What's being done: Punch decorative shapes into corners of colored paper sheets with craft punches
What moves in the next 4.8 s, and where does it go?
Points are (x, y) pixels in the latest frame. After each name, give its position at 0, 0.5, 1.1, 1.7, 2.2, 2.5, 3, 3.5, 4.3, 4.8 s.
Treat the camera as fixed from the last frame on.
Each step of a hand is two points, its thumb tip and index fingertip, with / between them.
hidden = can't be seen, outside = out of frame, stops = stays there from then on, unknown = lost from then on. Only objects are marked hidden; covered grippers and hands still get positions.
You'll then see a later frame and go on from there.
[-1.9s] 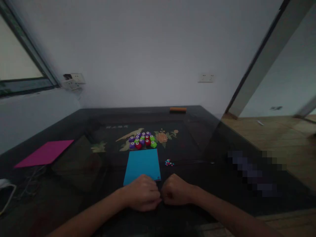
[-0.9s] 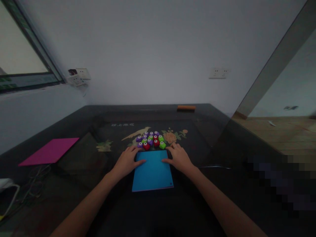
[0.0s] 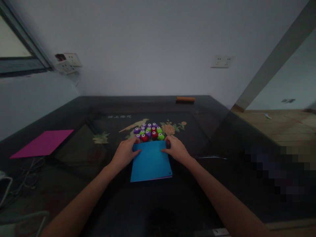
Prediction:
blue square paper sheet: (151, 160) (151, 161) (149, 153) (151, 140) (150, 138) (135, 126) (136, 127) (135, 127) (138, 128) (153, 134)
green craft punch: (161, 137) (161, 137) (161, 137) (161, 137) (161, 137) (161, 137) (161, 137) (161, 136) (177, 140) (184, 147)
left hand: (140, 150)/(141, 144) (139, 147)/(141, 142) (136, 139)/(134, 139) (145, 152)/(146, 143) (146, 154)/(145, 152) (140, 140)/(139, 144) (141, 141)/(140, 145) (141, 140)/(139, 144) (145, 142)/(143, 142) (163, 151)/(159, 153)
right hand: (163, 151)/(166, 144) (165, 146)/(166, 146) (162, 144)/(164, 146) (166, 140)/(168, 142) (166, 137)/(168, 141) (171, 133)/(169, 139) (165, 138)/(165, 136) (159, 139)/(161, 135) (174, 145)/(173, 137) (184, 151)/(180, 143)

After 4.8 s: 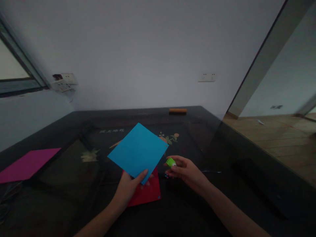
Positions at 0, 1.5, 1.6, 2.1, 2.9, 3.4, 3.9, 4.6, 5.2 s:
left hand: (149, 169)/(147, 171) (150, 174)/(148, 183) (150, 174)/(148, 182) (151, 173)/(148, 183) (150, 179)/(145, 185) (150, 177)/(145, 182) (149, 177)/(145, 179) (150, 177)/(145, 179) (150, 177)/(144, 182)
right hand: (170, 169)/(168, 159) (171, 167)/(170, 163) (170, 166)/(170, 162) stops

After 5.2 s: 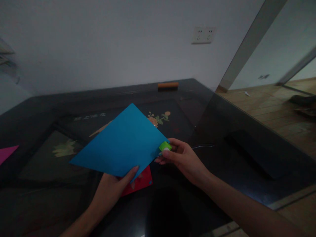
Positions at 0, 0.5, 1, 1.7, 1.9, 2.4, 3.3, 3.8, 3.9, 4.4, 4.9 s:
left hand: (137, 166)/(132, 170) (136, 167)/(132, 172) (136, 167)/(132, 167) (137, 167)/(132, 169) (137, 167)/(132, 169) (136, 167)/(132, 164) (137, 167)/(132, 168) (137, 166)/(133, 168) (136, 166)/(133, 166) stops

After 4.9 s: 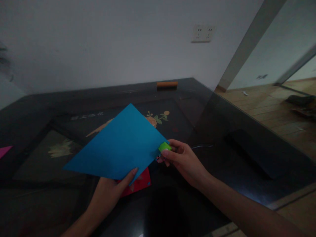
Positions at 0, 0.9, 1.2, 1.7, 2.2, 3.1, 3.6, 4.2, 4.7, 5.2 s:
blue square paper sheet: (123, 144) (123, 145) (123, 145) (123, 145) (123, 145) (124, 146) (127, 149) (123, 148) (118, 144) (112, 140)
left hand: (134, 169)/(130, 165) (134, 168)/(130, 163) (134, 169)/(131, 162) (134, 168)/(130, 162) (135, 168)/(131, 163) (135, 170)/(131, 164) (136, 167)/(133, 164) (133, 166)/(129, 158) (130, 162)/(127, 158) (127, 159)/(124, 160)
right hand: (160, 152)/(160, 148) (160, 151)/(159, 149) (160, 151)/(159, 148) (160, 151)/(159, 147) (161, 152)/(160, 148) (161, 151)/(159, 148) (160, 150)/(159, 145) (161, 150)/(158, 140) (162, 149)/(156, 141) (170, 136)/(157, 140)

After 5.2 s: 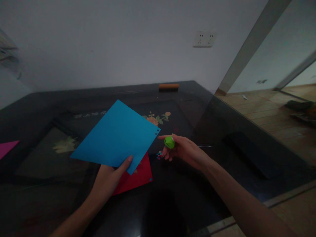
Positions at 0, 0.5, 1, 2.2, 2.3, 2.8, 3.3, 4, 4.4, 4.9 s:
blue square paper sheet: (118, 136) (118, 136) (119, 136) (127, 130) (129, 130) (144, 136) (148, 140) (149, 140) (151, 139) (163, 140)
green craft punch: (169, 142) (169, 141) (165, 144) (170, 136) (170, 135) (188, 117) (191, 119) stops
left hand: (131, 154)/(128, 156) (131, 155)/(130, 155) (131, 155)/(130, 156) (132, 156)/(130, 158) (133, 157)/(130, 156) (137, 163)/(137, 157) (141, 165)/(140, 159) (141, 165)/(142, 155) (138, 162)/(136, 148) (146, 158)/(147, 156)
right hand: (172, 134)/(159, 138) (170, 136)/(165, 146) (165, 144)/(164, 150) (167, 141)/(168, 135) (168, 139)/(169, 133) (187, 119)/(188, 116) (189, 120)/(190, 117) (166, 131)/(166, 131) (167, 129)/(169, 129) (182, 132)/(183, 132)

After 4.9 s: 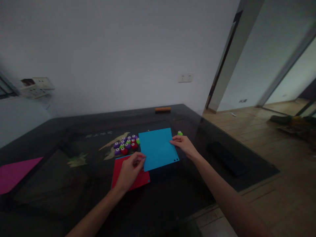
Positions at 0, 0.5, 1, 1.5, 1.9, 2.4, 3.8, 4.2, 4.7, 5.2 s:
blue square paper sheet: (157, 149) (181, 156) stops
left hand: (145, 159)/(146, 158) (171, 164)/(173, 165) (178, 181)/(180, 173) (181, 185)/(179, 172) (180, 185)/(180, 171) (185, 193)/(185, 176) (154, 163)/(158, 158) (117, 156)/(120, 152) (121, 161)/(123, 158) (125, 166)/(123, 155)
right hand: (169, 141)/(171, 142) (188, 150)/(190, 150) (190, 152)/(192, 152) (190, 152)/(191, 148) (190, 152)/(191, 148) (190, 151)/(191, 148) (191, 142)/(193, 146) (189, 136)/(189, 141) (148, 148)/(149, 150) (138, 163)/(141, 151)

